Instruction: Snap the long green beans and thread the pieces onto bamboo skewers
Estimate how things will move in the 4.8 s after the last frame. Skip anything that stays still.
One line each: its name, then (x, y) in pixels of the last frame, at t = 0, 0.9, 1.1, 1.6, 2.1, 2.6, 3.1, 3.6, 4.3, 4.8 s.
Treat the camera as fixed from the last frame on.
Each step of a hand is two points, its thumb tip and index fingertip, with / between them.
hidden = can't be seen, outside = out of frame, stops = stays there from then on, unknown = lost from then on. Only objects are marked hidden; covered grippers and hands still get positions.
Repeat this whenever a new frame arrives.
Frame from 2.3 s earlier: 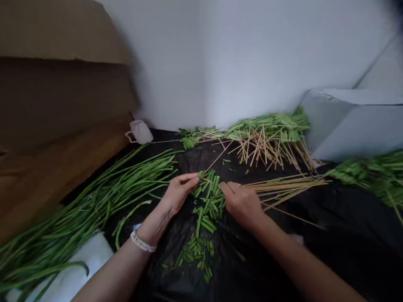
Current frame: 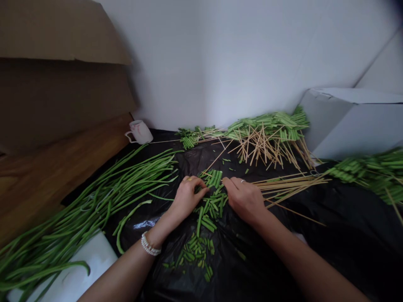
green bean piece: hidden (200, 172) (200, 171) (205, 177) (199, 171) (202, 172) (201, 173) (203, 176) (203, 176) (211, 175)
left hand: (208, 189)/(207, 191) (201, 177)/(201, 173) (200, 176)/(201, 173) (206, 180)/(206, 178) (200, 176)/(199, 173) (202, 178)/(200, 174) (203, 178)/(201, 177) (204, 181)/(203, 180) (205, 182)/(204, 181) (211, 185)/(209, 181)
right hand: (230, 185)/(224, 183) (230, 186)/(223, 183) (229, 186)/(223, 183) (227, 188)/(222, 187) (228, 187)/(222, 185) (228, 188)/(222, 187) (228, 189)/(221, 187) (226, 191)/(220, 190) (225, 191)/(220, 192) (229, 186)/(224, 184)

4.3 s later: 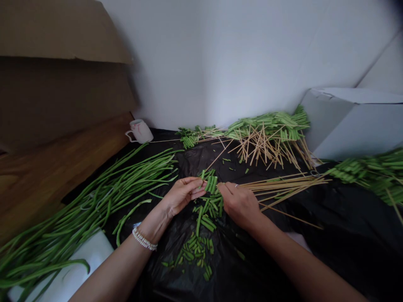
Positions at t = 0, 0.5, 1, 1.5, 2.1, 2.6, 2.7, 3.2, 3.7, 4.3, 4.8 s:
bamboo skewer with a row of bean pieces: (214, 185) (217, 180) (219, 178) (219, 178) (217, 180) (216, 181) (216, 181) (216, 181) (216, 182) stops
left hand: (205, 182)/(203, 181) (210, 185)/(208, 181) (218, 204)/(217, 202) (204, 179)/(202, 176) (200, 176)/(201, 173) (199, 177)/(199, 172) (199, 177)/(199, 173) (200, 175)/(199, 173) (201, 177)/(200, 175) (204, 180)/(203, 180) (205, 180)/(203, 181)
right hand: (224, 191)/(220, 192) (229, 186)/(223, 184) (230, 183)/(225, 180) (230, 183)/(225, 180) (229, 186)/(222, 182) (227, 186)/(222, 184) (227, 186)/(222, 185) (228, 187)/(222, 186) (228, 188)/(221, 187) (227, 190)/(221, 189) (226, 190)/(220, 190)

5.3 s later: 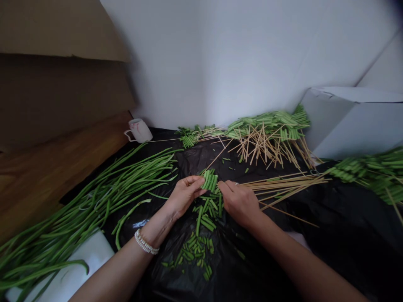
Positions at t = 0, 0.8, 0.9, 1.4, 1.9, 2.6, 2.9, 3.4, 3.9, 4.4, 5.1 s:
bamboo skewer with a row of bean pieces: (213, 183) (219, 177) (219, 177) (220, 175) (216, 180) stops
left hand: (207, 181)/(204, 182) (226, 218)/(227, 208) (226, 221)/(227, 211) (211, 192)/(209, 193) (201, 178)/(197, 174) (201, 176)/(198, 172) (201, 176)/(198, 172) (200, 178)/(199, 174) (201, 178)/(199, 177) (203, 181)/(201, 180) (205, 180)/(201, 175)
right hand: (225, 189)/(220, 189) (231, 183)/(225, 181) (231, 183)/(225, 181) (231, 181)/(227, 178) (228, 187)/(222, 184) (228, 187)/(222, 185) stops

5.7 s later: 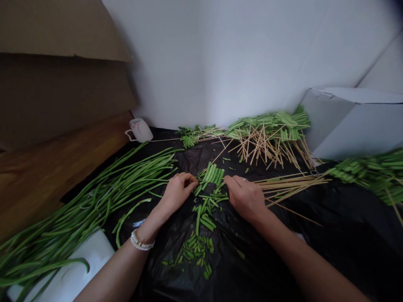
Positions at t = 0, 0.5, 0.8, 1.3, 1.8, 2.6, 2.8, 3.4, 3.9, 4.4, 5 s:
bamboo skewer with a row of bean pieces: (219, 177) (218, 178) (217, 178) (217, 179) (215, 181) (214, 183) (213, 182) (213, 181) (200, 162) (226, 120) (237, 130)
left hand: (198, 183)/(198, 185) (201, 192)/(198, 193) (200, 193)/(199, 193) (199, 178)/(199, 173) (198, 175)/(198, 173) (202, 179)/(201, 176) (202, 178)/(201, 173) (207, 183)/(203, 182) (179, 161)/(174, 165) (175, 155)/(181, 158) (188, 166)/(189, 167)
right hand: (230, 183)/(225, 180) (229, 184)/(224, 183) (229, 185)/(224, 183) (228, 185)/(223, 184) (227, 188)/(220, 185) (227, 189)/(220, 189) (227, 189)/(219, 187) (226, 187)/(219, 184) (243, 172)/(238, 166) (262, 158)/(257, 161) (269, 150)/(261, 153)

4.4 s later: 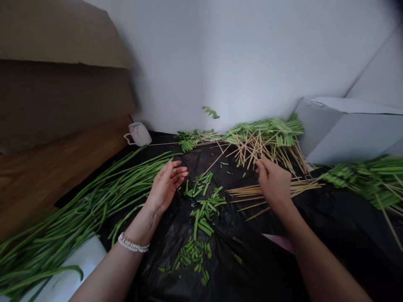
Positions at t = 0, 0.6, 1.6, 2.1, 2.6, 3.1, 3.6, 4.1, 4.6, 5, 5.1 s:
bamboo skewer with a row of bean pieces: (224, 126) (234, 136) hidden hidden hidden hidden hidden hidden hidden hidden hidden
bamboo skewer: hidden hidden hidden (242, 192) (216, 186) (216, 182) (211, 187) stops
left hand: (174, 160)/(180, 163) (187, 170)/(188, 171) (194, 175)/(194, 177) (200, 180)/(198, 183) (206, 190)/(205, 191) (204, 182)/(205, 178) (203, 182)/(202, 179) stops
right hand: (258, 163)/(254, 166) (264, 156)/(258, 158) (243, 183)/(242, 188) (246, 186)/(244, 187) (223, 188)/(221, 188) (228, 188)/(220, 180) (228, 190)/(215, 182) (227, 191)/(217, 184) stops

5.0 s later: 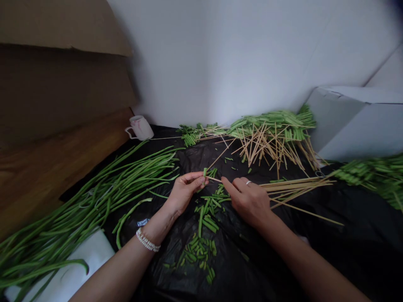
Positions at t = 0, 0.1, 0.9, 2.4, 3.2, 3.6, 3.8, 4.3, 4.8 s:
green bean piece: (205, 174) (205, 174) (206, 174) (224, 178) (224, 178) (223, 178) stops
left hand: (207, 179)/(205, 175) (207, 179)/(205, 175) (207, 180)/(206, 175) (208, 179)/(207, 182) (214, 196)/(218, 196) (220, 205)/(219, 200) (219, 201)/(221, 200) (203, 176)/(199, 172) (201, 172)/(201, 172)

